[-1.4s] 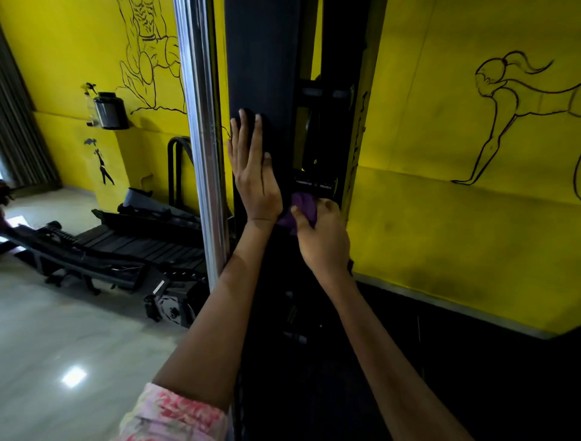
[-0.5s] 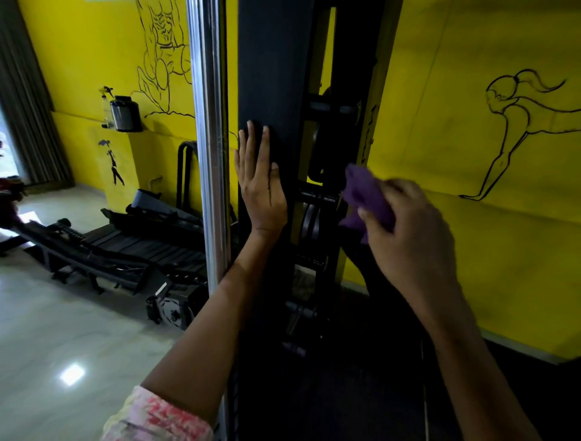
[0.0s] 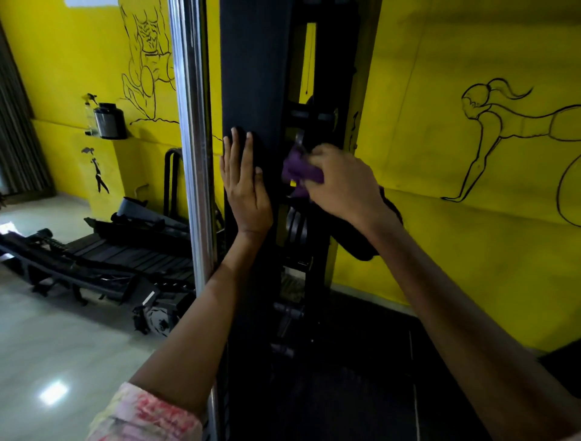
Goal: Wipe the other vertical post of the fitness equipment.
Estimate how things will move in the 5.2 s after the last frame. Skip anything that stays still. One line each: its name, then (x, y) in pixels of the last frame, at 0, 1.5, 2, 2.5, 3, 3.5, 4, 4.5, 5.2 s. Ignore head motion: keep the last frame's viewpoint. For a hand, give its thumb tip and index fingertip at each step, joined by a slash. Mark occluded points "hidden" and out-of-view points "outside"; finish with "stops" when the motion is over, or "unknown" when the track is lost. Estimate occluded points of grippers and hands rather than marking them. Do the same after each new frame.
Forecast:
purple cleaning cloth: (303, 171) outside outside outside outside outside outside outside (325, 3)
left hand: (256, 163)/(247, 137) (308, 35)/outside (311, 48)/outside (305, 9)/outside outside outside outside outside outside
right hand: (301, 172)/(301, 155) outside outside outside outside outside outside outside (329, 31)/outside

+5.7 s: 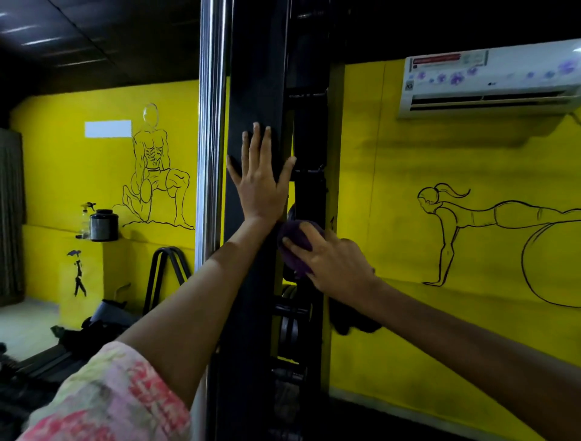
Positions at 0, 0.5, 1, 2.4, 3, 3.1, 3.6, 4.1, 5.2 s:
purple cleaning cloth: (298, 246) (311, 246) (295, 314) (287, 424) outside outside outside outside outside
left hand: (287, 155)/(267, 131) (283, 167)/(270, 140) (281, 224)/(287, 216) (293, 267)/(285, 229) (290, 331)/(279, 293) (291, 332)/(279, 291) (290, 370)/(279, 333) (284, 404)/(275, 353) (266, 409)/(276, 353)
right hand: (315, 289)/(296, 250) (326, 288)/(310, 253) (303, 352)/(291, 319) outside/(286, 433) outside outside outside outside outside

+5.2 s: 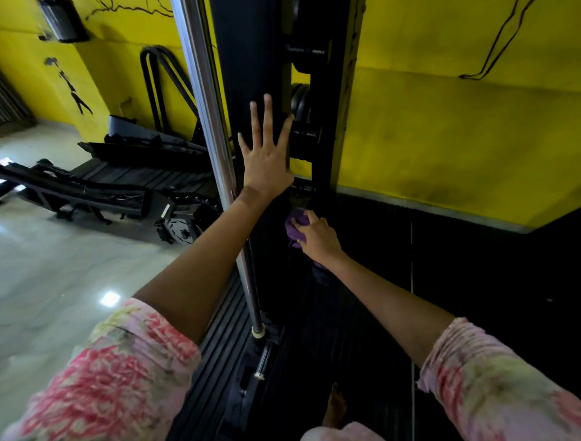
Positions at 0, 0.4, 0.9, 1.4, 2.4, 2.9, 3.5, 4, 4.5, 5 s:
purple cleaning cloth: (297, 226) (296, 228) (354, 204) (425, 124) outside outside outside outside outside outside
left hand: (282, 165)/(289, 115) (281, 165)/(290, 114) (364, 183)/(379, 136) (390, 107)/(370, 74) outside outside outside outside outside outside
right hand: (299, 240)/(293, 220) (296, 238)/(294, 221) (352, 208)/(347, 199) (423, 132)/(419, 112) outside outside outside outside outside outside

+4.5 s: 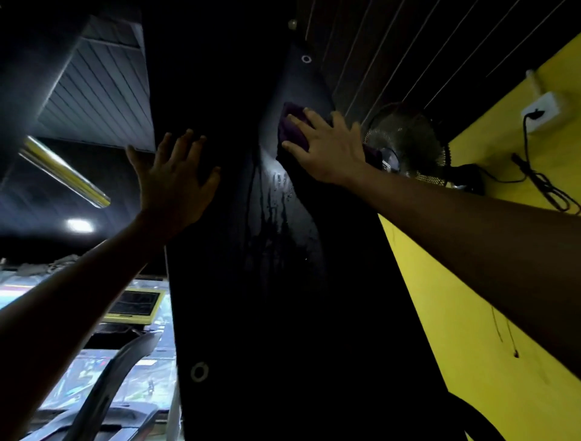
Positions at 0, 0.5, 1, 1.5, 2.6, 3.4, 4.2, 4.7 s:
purple cleaning cloth: (298, 130) (300, 93) (277, 121) (286, 65) (199, 34) (153, 70) (251, 78) (227, 151)
left hand: (220, 166)/(197, 135) (220, 153)/(184, 127) (220, 153)/(184, 125) (225, 151)/(186, 125) (225, 152)/(188, 121) (200, 136)/(151, 111) (191, 132)/(145, 118) (211, 127)/(154, 118)
right hand: (286, 140)/(294, 109) (291, 99)/(294, 73) (281, 140)/(263, 112) (287, 69)/(287, 60) (195, 55)/(197, 28) (151, 100)/(145, 72) (244, 88)/(243, 58) (211, 180)/(174, 154)

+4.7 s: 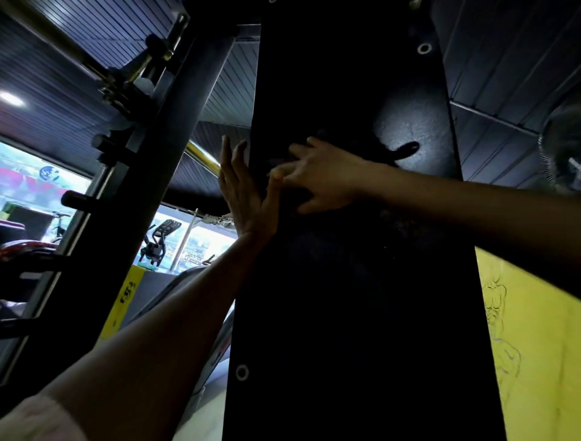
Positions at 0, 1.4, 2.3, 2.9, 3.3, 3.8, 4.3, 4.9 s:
purple cleaning cloth: (304, 173) (332, 148) (344, 179) (356, 217) (432, 261) (347, 301) (334, 345) (399, 369)
right hand: (283, 202)/(258, 175) (314, 163)/(332, 122) (329, 201)/(345, 158) (346, 234)/(368, 188) (393, 269)/(455, 245) (319, 312)/(361, 285) (291, 359)/(332, 329) (360, 384)/(399, 346)

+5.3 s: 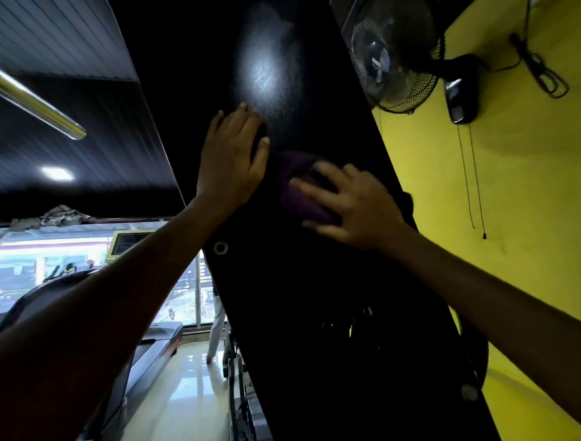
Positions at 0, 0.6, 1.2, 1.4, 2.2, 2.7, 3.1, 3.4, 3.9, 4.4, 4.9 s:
purple cleaning cloth: (305, 189) (351, 146) (414, 235) (377, 255) (312, 390) (296, 333) (378, 284) (449, 316) (413, 351) (324, 385) (353, 349)
left hand: (262, 138)/(256, 123) (274, 143)/(269, 122) (297, 211)/(291, 182) (295, 213)/(291, 186) (291, 209)/(286, 184) (337, 234)/(333, 203) (341, 242)/(340, 214) (342, 239)/(336, 208) (326, 295)/(324, 261) (307, 284)/(316, 260) (307, 279)/(311, 262)
right hand: (308, 211)/(302, 167) (333, 162)/(356, 128) (380, 240)/(414, 218) (365, 273)/(378, 233) (340, 405)/(298, 379) (286, 360)/(283, 315) (371, 309)/(367, 266) (418, 304)/(447, 301) (394, 369)/(406, 331) (305, 421)/(314, 373) (327, 366)/(352, 327)

